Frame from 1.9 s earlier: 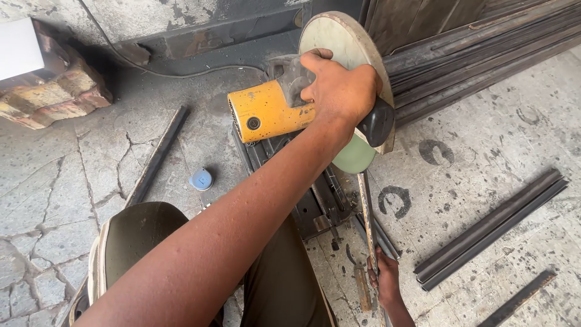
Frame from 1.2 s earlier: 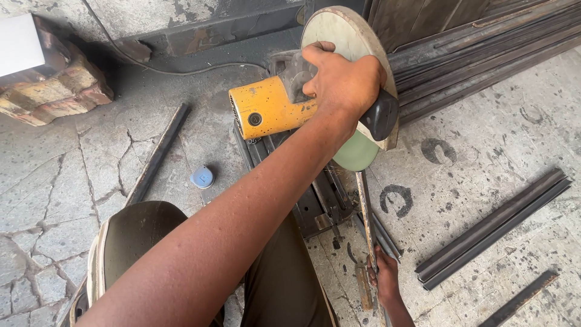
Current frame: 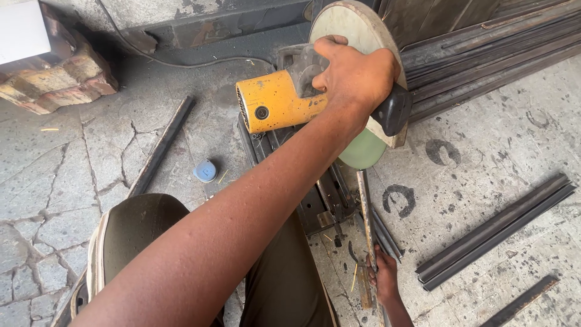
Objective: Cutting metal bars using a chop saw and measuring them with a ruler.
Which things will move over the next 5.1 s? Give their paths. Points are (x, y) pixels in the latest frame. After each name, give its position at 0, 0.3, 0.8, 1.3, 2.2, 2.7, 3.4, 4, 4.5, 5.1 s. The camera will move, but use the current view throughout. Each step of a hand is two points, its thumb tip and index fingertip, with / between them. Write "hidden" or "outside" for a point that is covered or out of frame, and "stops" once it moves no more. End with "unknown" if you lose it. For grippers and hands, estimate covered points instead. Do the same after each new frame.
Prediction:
yellow chop saw: (312, 101) (311, 100) (312, 101) (313, 102) (311, 102) (310, 102) (307, 103) (316, 112) stops
rusty angle iron bar: (371, 249) (372, 249) (372, 249) (371, 249) (372, 249) (372, 250) (380, 265) (393, 259) (398, 257) (398, 250)
left hand: (382, 68)/(333, 43) (385, 66)/(333, 43) (383, 70)/(334, 44) (387, 70)/(334, 46) (383, 71)/(332, 45) (383, 71)/(332, 46) (381, 65)/(334, 42) (390, 85)/(339, 56) (388, 82)/(338, 55) (381, 74)/(335, 50)
right hand: (377, 248)/(367, 261) (378, 247)/(367, 262) (377, 247)/(368, 262) (377, 246)/(369, 260) (377, 248)/(368, 260) (377, 248)/(368, 258) (388, 260)/(371, 269) (395, 242)/(387, 259) (397, 239)/(391, 263) (398, 235)/(392, 258)

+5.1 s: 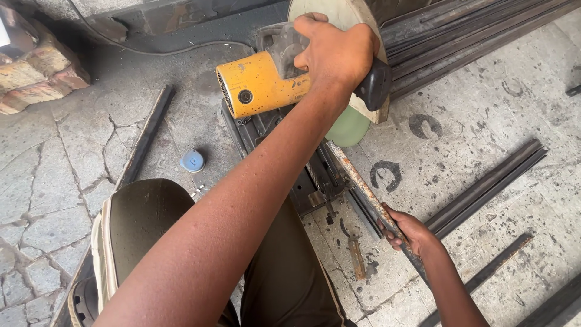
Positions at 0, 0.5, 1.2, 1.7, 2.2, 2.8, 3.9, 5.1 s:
rusty angle iron bar: (387, 221) (385, 218) (384, 219) (380, 223) (384, 235) (379, 231) (371, 238) (369, 229)
left hand: (360, 40)/(313, 17) (358, 39)/(314, 18) (367, 36)/(317, 16) (369, 35)/(317, 17) (367, 35)/(316, 20) (366, 37)/(315, 20) (365, 30)/(310, 19) (363, 14)/(309, 19)
right hand: (386, 206)/(382, 229) (384, 203)/(381, 227) (382, 203)/(378, 227) (385, 211)/(378, 233) (389, 221)/(371, 229) (383, 226)/(374, 228) (362, 244)/(368, 235) (359, 230)/(364, 216)

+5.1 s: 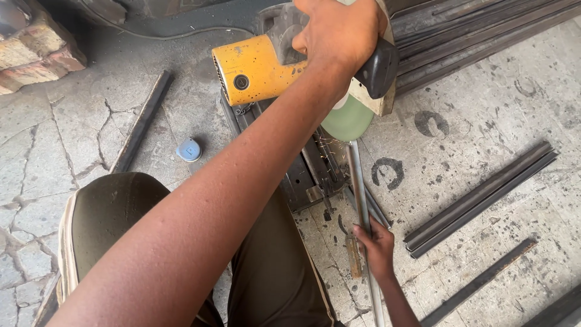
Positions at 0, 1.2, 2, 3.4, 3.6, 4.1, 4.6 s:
rusty angle iron bar: (365, 229) (374, 222) (377, 222) (383, 234) (382, 235) (376, 231) (367, 227)
left hand: outside/(311, 4) (376, 20)/(316, 3) outside/(338, 5) (376, 6)/(364, 14) (372, 4)/(363, 14) (376, 11)/(370, 25) (373, 13)/(363, 22)
right hand: (355, 229)/(360, 215) (381, 218)/(350, 214) (388, 216)/(355, 216) (394, 237)/(359, 242) (393, 238)/(359, 241) (364, 233)/(365, 225) (355, 225)/(357, 219)

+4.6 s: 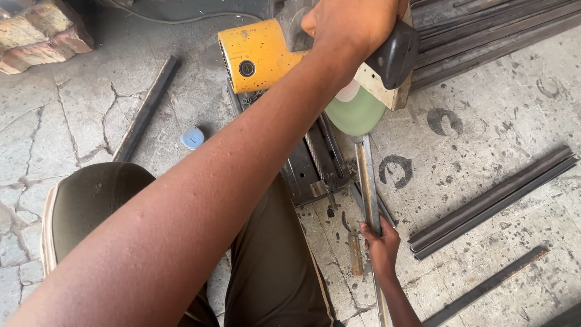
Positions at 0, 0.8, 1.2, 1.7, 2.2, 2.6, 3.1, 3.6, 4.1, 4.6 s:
yellow chop saw: (300, 55) (304, 56) (309, 53) (325, 52) (340, 61) (323, 93) (332, 103) (337, 105) (336, 95) (335, 93)
rusty angle iron bar: (373, 227) (409, 239) (484, 275) (365, 250) (354, 220) (350, 228) (350, 217) (342, 214) (343, 216) (343, 219)
left hand: (394, 3)/(383, 13) (399, 10)/(387, 16) (400, 10)/(369, 4) (404, 17)/(376, 11) (389, 10)/outside (364, 98)/(329, 59) (367, 135)/(340, 91) (367, 154)/(336, 112) (367, 154)/(335, 126) (367, 150)/(337, 127)
right hand: (361, 225)/(364, 218) (404, 253)/(411, 235) (574, 322)/(543, 300) (387, 285)/(378, 276) (373, 271)/(371, 271) (363, 277)/(365, 273) (359, 267)/(357, 274) (357, 271)/(361, 269) stops

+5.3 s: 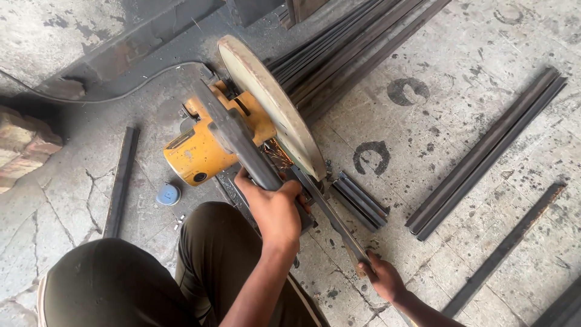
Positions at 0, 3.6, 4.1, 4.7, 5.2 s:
yellow chop saw: (238, 136) (227, 133) (204, 115) (200, 109) (200, 109)
rusty angle iron bar: (330, 216) (338, 213) (349, 215) (375, 218) (367, 222)
left hand: (293, 185)/(255, 164) (290, 161)/(251, 150) (244, 51)/(238, 46) (239, 41)/(207, 63) (243, 42)/(213, 61)
right hand: (360, 265)/(361, 259) (365, 255)/(368, 243) (373, 238)/(365, 248) (394, 254)/(395, 268) (389, 262)/(390, 275)

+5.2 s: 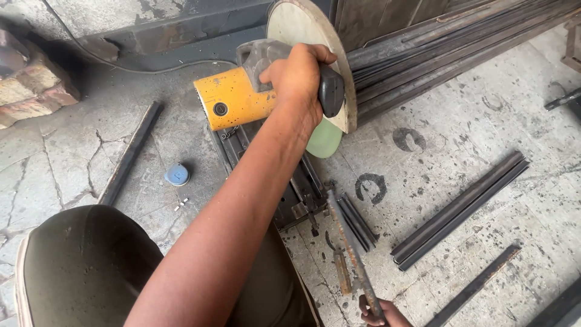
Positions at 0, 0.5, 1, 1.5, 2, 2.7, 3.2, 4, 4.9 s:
rusty angle iron bar: (354, 254) (354, 241) (354, 235) (355, 234) (359, 230) (362, 226) (370, 230) (379, 233) (396, 235)
left hand: (325, 54)/(288, 64) (323, 66)/(285, 78) (324, 64)/(286, 77) (324, 63)/(285, 74) (327, 63)/(285, 75) (323, 60)/(284, 76) (321, 57)/(284, 74) (323, 57)/(286, 75) (329, 54)/(285, 71)
right hand: (368, 298)/(368, 312) (365, 271)/(356, 289) (367, 270)/(357, 273) (370, 262)/(358, 275) (372, 255)/(367, 267) (374, 261)/(374, 248) (385, 268)/(381, 254) (397, 265)/(387, 252) (404, 255)/(405, 234)

